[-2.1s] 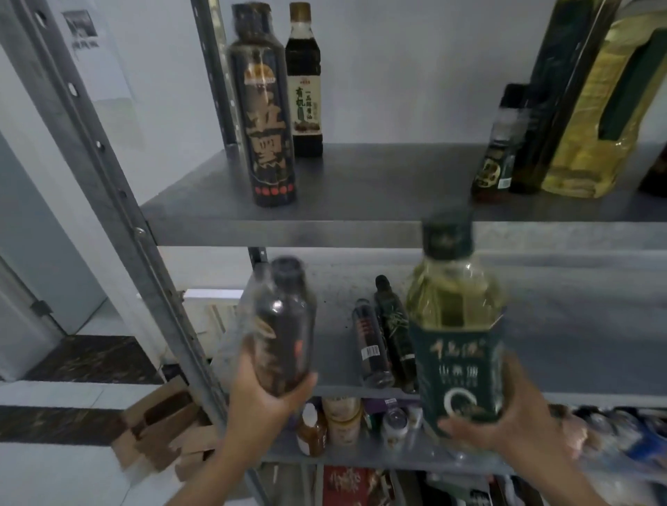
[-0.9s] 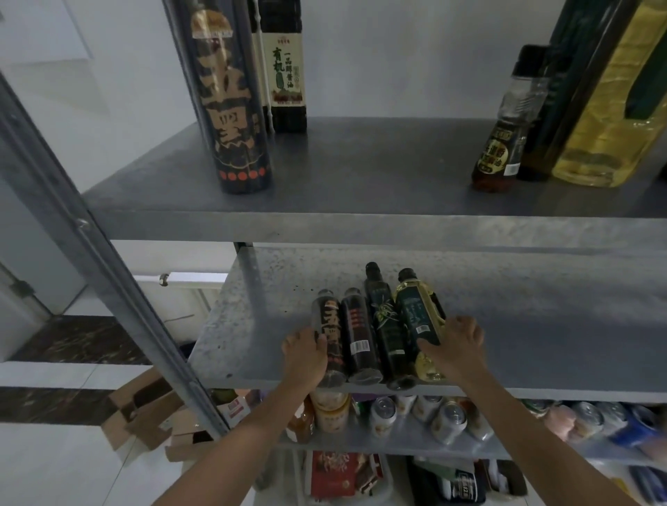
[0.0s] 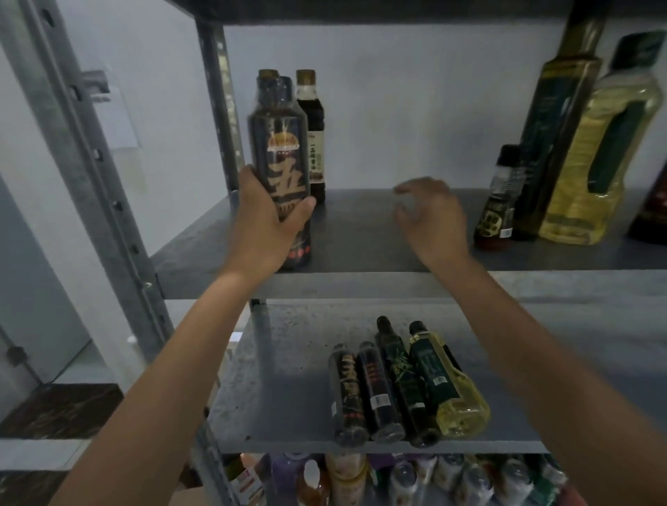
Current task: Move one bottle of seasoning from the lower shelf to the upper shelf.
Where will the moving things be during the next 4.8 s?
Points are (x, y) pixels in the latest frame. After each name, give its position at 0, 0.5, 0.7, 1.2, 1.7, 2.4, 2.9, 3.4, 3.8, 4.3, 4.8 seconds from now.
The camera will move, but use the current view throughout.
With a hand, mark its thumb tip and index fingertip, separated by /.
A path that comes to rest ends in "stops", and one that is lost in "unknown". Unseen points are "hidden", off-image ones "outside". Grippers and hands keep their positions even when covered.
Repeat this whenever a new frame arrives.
dark bottle with gold characters: (281, 172) (294, 182) (292, 297) (313, 387) (318, 390) (318, 377) stops
small black-capped bottle: (500, 199) (491, 202) (485, 210) (445, 200) (436, 196) (426, 187) stops
soy sauce bottle with cream label: (268, 81) (268, 81) (268, 81) (268, 81) (268, 81) (268, 81) (260, 132) (263, 132) (264, 133) stops
left hand: (311, 194)/(271, 167) (327, 212)/(283, 177) (349, 355)/(294, 305) (324, 386)/(312, 393) (323, 378)/(308, 374) (271, 170)/(238, 151) (284, 184)/(269, 162) (283, 183)/(276, 168) (281, 185)/(276, 171) (275, 194)/(272, 183) (279, 205)/(268, 191)
right hand: (398, 202)/(396, 186) (460, 208)/(477, 200) (449, 220)/(459, 212) (420, 219)/(429, 203) (415, 214)/(423, 199) (416, 201)/(450, 184) (310, 191)/(335, 174) (296, 190)/(307, 176) (297, 191)/(308, 176) (301, 218)/(318, 189) (442, 244)/(463, 204)

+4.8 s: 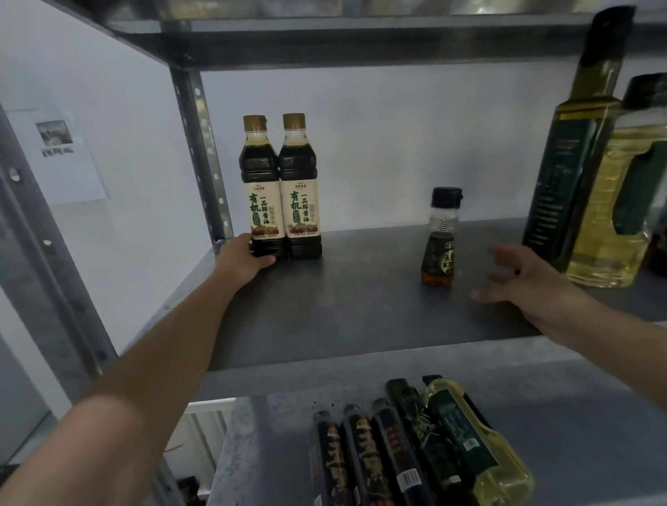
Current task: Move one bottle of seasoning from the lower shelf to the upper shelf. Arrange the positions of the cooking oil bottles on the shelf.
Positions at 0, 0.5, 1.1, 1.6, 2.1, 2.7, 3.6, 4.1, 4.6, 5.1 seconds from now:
small black-capped bottle: (442, 238) (425, 236) (348, 216) (338, 216) stops
tall green olive oil bottle: (573, 151) (573, 151) (573, 151) (573, 151) (573, 151) (573, 151) (591, 153) (554, 151) (542, 153) (525, 153)
yellow camellia oil bottle: (625, 188) (625, 188) (625, 188) (625, 188) (625, 188) (625, 188) (586, 182) (541, 179) stops
left hand: (274, 258)/(260, 242) (273, 257)/(260, 242) (269, 252)/(257, 238) (270, 252)/(257, 240) (270, 283)/(261, 274) (494, 294)/(468, 262) (517, 241)/(486, 200) (515, 241)/(468, 203) (500, 236)/(461, 192) (492, 237)/(460, 198)
right hand: (467, 299)/(481, 250) (419, 286)/(422, 250) (338, 252)/(355, 230) (330, 253)/(346, 230) (466, 308)/(450, 289) (546, 266)/(560, 238) (540, 247)/(593, 209) (516, 246)/(535, 203) stops

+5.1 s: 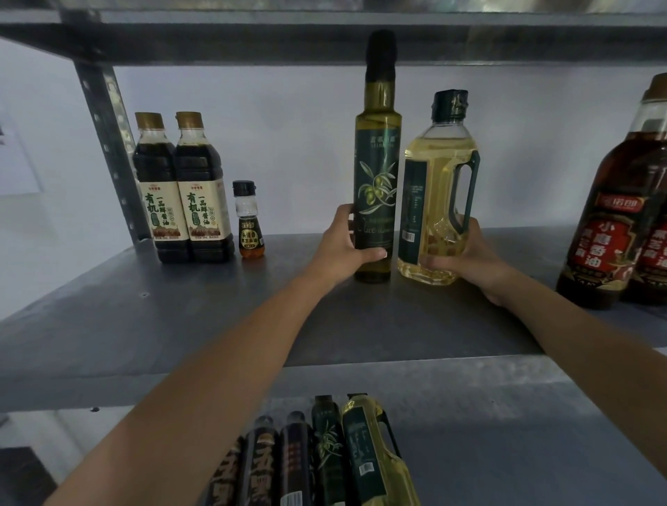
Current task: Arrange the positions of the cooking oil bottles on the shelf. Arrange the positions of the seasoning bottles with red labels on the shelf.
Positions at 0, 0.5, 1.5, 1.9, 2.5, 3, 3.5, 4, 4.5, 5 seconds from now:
tall green olive oil bottle: (377, 162) (362, 160) (321, 160) (311, 158) stops
yellow camellia oil bottle: (439, 190) (429, 187) (372, 182) (349, 180) stops
red-label sesame oil bottle: (617, 203) (617, 203) (617, 203) (617, 203) (617, 203) (617, 203) (617, 203) (621, 198) (508, 191) (424, 182)
red-label sesame oil bottle: (651, 250) (651, 250) (651, 250) (651, 250) (651, 250) (651, 250) (651, 250) outside (579, 190) (469, 181)
left hand: (386, 250)/(362, 207) (375, 251)/(349, 220) (334, 239)/(316, 216) (325, 234)/(308, 215) (324, 233)/(308, 214) (311, 248)/(304, 241) (531, 308)/(508, 255) (629, 279)/(584, 235) (533, 267)/(483, 223) (442, 235)/(406, 212)
right hand: (416, 261)/(445, 216) (425, 260)/(432, 229) (353, 251)/(373, 215) (344, 245)/(352, 227) (350, 246)/(353, 226) (369, 262)/(370, 256) outside (636, 276)/(639, 240) (535, 272)/(537, 233) (446, 244)/(458, 216)

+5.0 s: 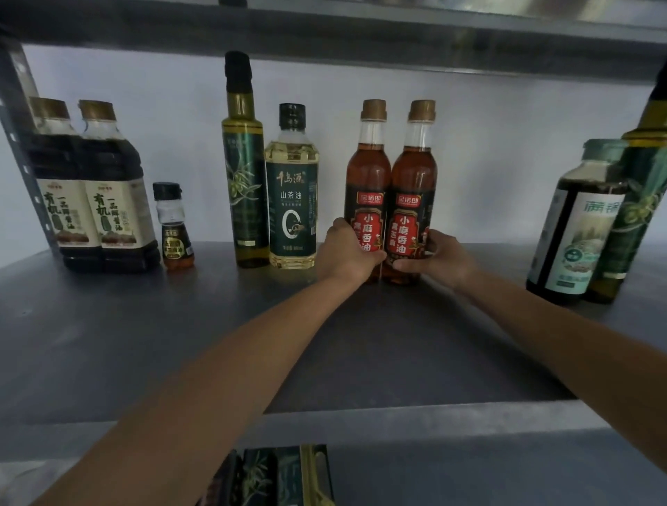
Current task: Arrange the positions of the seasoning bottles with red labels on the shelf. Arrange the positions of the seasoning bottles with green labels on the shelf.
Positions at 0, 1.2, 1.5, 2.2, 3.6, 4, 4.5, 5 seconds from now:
red-label sesame oil bottle: (367, 193) (352, 193) stops
red-label sesame oil bottle: (412, 195) (391, 200) stops
sauce bottle with mint-green cap: (576, 222) (576, 222) (576, 222) (575, 220) (66, 217) (13, 210) stops
tall green olive oil bottle: (636, 198) (636, 198) (636, 198) (665, 182) (91, 168) (24, 162) (40, 161) (123, 163)
left hand: (386, 252)/(351, 225) (411, 299)/(386, 271) (576, 311)/(522, 257) (587, 282)/(539, 248) (84, 287)/(85, 237) (32, 279)/(34, 245) (30, 282)/(37, 247) (31, 280)/(40, 245)
right hand: (389, 262)/(407, 232) (519, 327)/(505, 313) (640, 320)/(664, 298) (593, 286)/(597, 255) (99, 298)/(151, 254) (39, 289)/(90, 250) (46, 285)/(102, 250) (125, 286)/(170, 249)

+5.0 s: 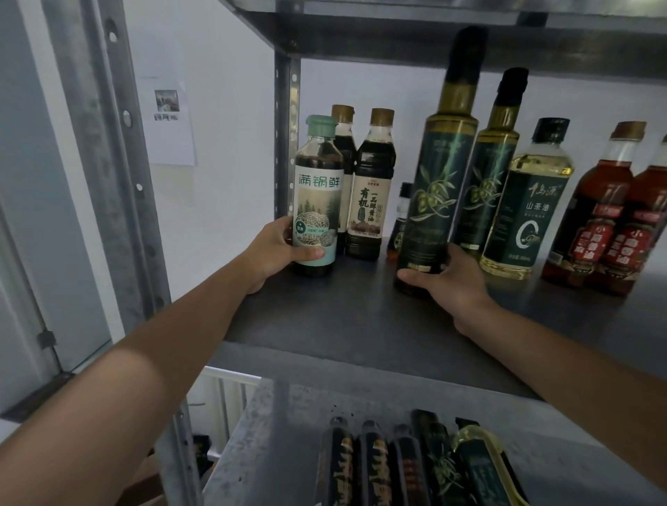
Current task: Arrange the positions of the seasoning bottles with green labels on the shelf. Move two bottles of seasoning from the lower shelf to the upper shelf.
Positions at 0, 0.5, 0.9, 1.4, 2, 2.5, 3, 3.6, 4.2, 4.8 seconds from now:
dark bottle with gold characters: (375, 465) (375, 465) (375, 465) (375, 465) (375, 465) (375, 465) (375, 465) (365, 484) outside (422, 426)
dark bottle with gold characters: (337, 463) (337, 463) (337, 463) (337, 463) (337, 463) (337, 463) (337, 463) (328, 488) outside (293, 462)
tall green olive oil bottle: (441, 167) (452, 171) (452, 171) (451, 171) (449, 170) (451, 166) (452, 213) stops
left hand: (323, 255)/(316, 226) (323, 254)/(317, 224) (323, 255)/(315, 225) (325, 254)/(316, 225) (327, 251)/(318, 225) (325, 254)/(312, 235) (357, 463)/(352, 440) outside outside outside/(302, 493)
right hand: (399, 271)/(424, 244) (414, 254)/(442, 238) (419, 251)/(447, 242) (418, 250)/(445, 247) (421, 249)/(447, 252) (421, 260)/(448, 258) (411, 500)/(406, 487) outside/(359, 501) outside outside/(408, 490)

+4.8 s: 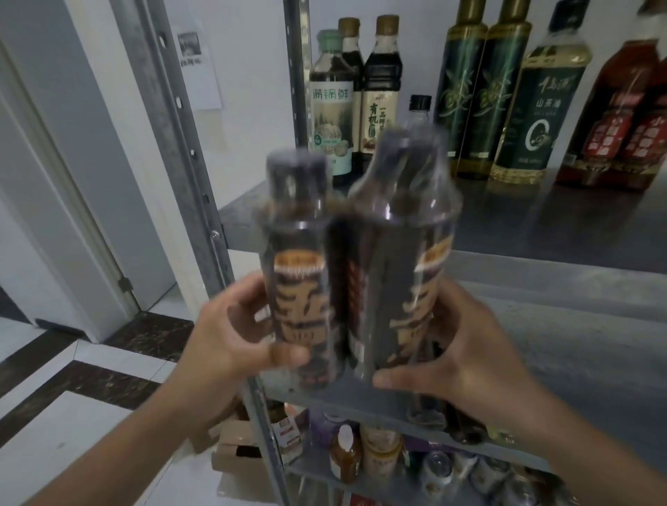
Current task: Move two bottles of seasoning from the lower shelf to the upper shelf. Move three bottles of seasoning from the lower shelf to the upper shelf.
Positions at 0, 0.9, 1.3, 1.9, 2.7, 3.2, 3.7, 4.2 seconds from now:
dark bottle with gold characters: (399, 261) (490, 132) (465, 129) (431, 122) (425, 118) stops
dark bottle with gold characters: (303, 271) (432, 128) (416, 124) (387, 120) (380, 116) stops
dark bottle with gold characters: (425, 407) (425, 407) (425, 407) (425, 407) (425, 407) (427, 374) (416, 372) (404, 370)
tall green olive oil bottle: (466, 426) (466, 426) (466, 426) (466, 426) (466, 426) (466, 426) (463, 349) (445, 347)
left hand: (310, 362)/(309, 286) (428, 174)/(426, 140) (415, 160)/(410, 131) (401, 162)/(377, 115) (375, 173)/(372, 159) (416, 364)/(412, 366) (426, 379)/(406, 378) (423, 388)/(404, 384)
right hand: (370, 394)/(382, 288) (441, 201)/(491, 155) (425, 188)/(470, 139) (397, 178)/(443, 138) (450, 174)/(457, 160) (475, 391)/(470, 386) (435, 387)/(456, 397) (421, 388)/(439, 395)

